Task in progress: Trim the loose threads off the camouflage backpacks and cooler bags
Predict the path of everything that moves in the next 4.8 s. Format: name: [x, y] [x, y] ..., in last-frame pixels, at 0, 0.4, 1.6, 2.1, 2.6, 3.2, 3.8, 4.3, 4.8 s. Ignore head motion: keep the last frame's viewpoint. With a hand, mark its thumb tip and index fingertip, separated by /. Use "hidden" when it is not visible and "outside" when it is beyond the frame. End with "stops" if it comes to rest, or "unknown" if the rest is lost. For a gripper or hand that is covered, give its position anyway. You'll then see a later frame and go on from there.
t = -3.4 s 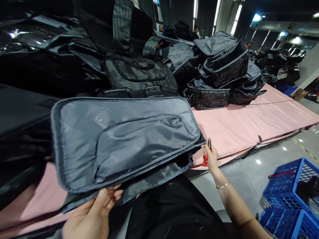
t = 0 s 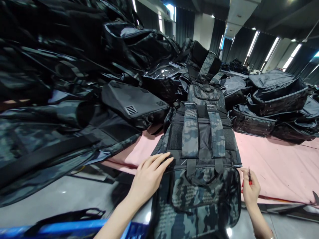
camouflage backpack: [199, 156] [200, 149] [194, 141] [193, 139] [189, 142] [188, 142] [194, 146] [196, 140] [194, 140]
red-handled thread snips: hidden [190, 179] [243, 168] [250, 180] [235, 188] [231, 184] [237, 177] [235, 170] [239, 170]
left hand: [163, 169]/[170, 163] [164, 173]/[171, 173] [213, 174]/[215, 165] [205, 160]/[215, 153] unknown

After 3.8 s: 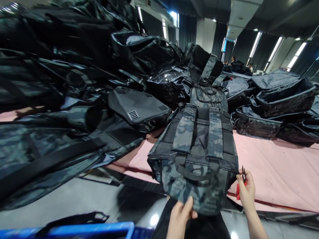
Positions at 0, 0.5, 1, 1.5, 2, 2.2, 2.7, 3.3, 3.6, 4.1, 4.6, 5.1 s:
camouflage backpack: [197, 149] [200, 143] [201, 143] [197, 143] [197, 143] [197, 144] [197, 144] [197, 142] [197, 142] [197, 142] [200, 145] [202, 144]
red-handled thread snips: [242, 183] [239, 175] [244, 175] [228, 182] [196, 178] [194, 178] [202, 175] [203, 178] [200, 177] [206, 176] [236, 200] [224, 193]
left hand: [193, 200]/[194, 209] [175, 149]/[175, 142] [160, 158]/[158, 166] [190, 184]/[194, 177] [194, 184]/[196, 187] [194, 184]/[197, 188] [190, 185]/[185, 180] [188, 184]/[189, 178] [189, 185]/[190, 179] [189, 186]/[187, 179] [214, 187]/[213, 184] [212, 185]/[210, 183]
right hand: [239, 174]/[240, 172] [231, 171]/[233, 165] [241, 161]/[234, 168] [226, 185]/[225, 177] [200, 178]/[194, 176] [200, 177]/[195, 179] [202, 176]/[198, 173] [203, 181]/[199, 177] [201, 179]/[197, 178] [206, 176]/[203, 176] [232, 194]/[232, 188] [220, 194]/[222, 189]

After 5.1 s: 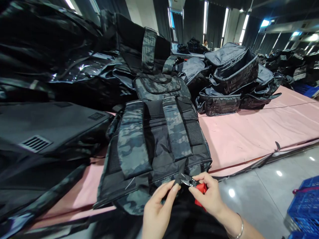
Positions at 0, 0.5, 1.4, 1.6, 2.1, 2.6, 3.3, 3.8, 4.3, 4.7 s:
red-handled thread snips: [195, 185] [198, 185] [191, 185] [194, 184] [193, 183] [196, 182] [154, 176] [145, 178] [140, 183] [139, 184]
left hand: [178, 187]/[178, 183] [179, 188]/[179, 185] [176, 191]/[175, 184] [175, 189]/[174, 184] [176, 190]/[175, 186] [138, 203]/[140, 196] [110, 193]/[112, 195] [124, 189]/[126, 192] [122, 192]/[123, 198] [122, 192]/[124, 195]
right hand: [192, 189]/[193, 183] [193, 188]/[195, 186] [185, 177]/[185, 179] [191, 188]/[192, 184] [191, 185]/[191, 186] [193, 184]/[194, 180] [151, 180]/[152, 175] [144, 182]/[148, 179] [143, 185]/[147, 183] [143, 185]/[146, 186]

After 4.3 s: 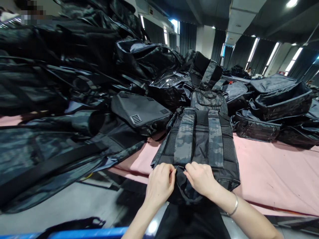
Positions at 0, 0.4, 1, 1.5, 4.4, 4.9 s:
camouflage backpack: [198, 149] [198, 148] [198, 146] [200, 148] [212, 152] [221, 149]
red-handled thread snips: [184, 170] [184, 170] [223, 170] [227, 179] [275, 192] [261, 214]
left hand: [174, 170]/[173, 175] [174, 170]/[174, 173] [188, 184]/[186, 189] [196, 162]/[195, 167] unknown
right hand: [186, 172]/[189, 172] [186, 172]/[187, 174] [220, 171]/[221, 167] [222, 178]/[224, 176] [264, 185]/[266, 189] [257, 190]/[256, 199]

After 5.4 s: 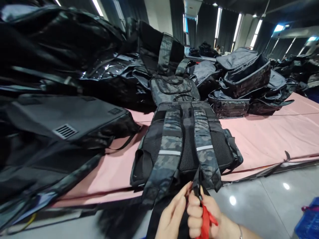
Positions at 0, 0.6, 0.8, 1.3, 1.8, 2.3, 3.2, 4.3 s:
red-handled thread snips: [204, 212] [216, 192] [208, 187] [212, 187] [217, 195] [214, 200] [206, 200] [209, 196]
right hand: [198, 192]/[197, 207] [214, 198]/[211, 188] [208, 192]/[204, 184] [210, 189]/[209, 189] [208, 197]/[205, 185] [207, 186]/[209, 188] [199, 183]/[204, 187] [199, 184]/[201, 179]

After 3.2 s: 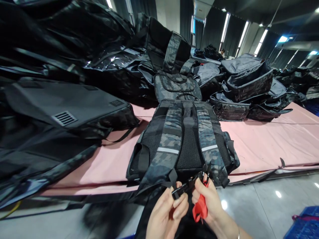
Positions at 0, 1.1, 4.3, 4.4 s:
red-handled thread snips: [202, 198] [205, 194] [243, 182] [255, 178]
left hand: [174, 188]/[182, 190] [181, 188]/[182, 193] [120, 186]/[117, 177] [124, 175]/[119, 164]
right hand: [197, 181]/[200, 185] [196, 182]/[198, 178] [243, 168]/[242, 174] [253, 165]/[253, 168]

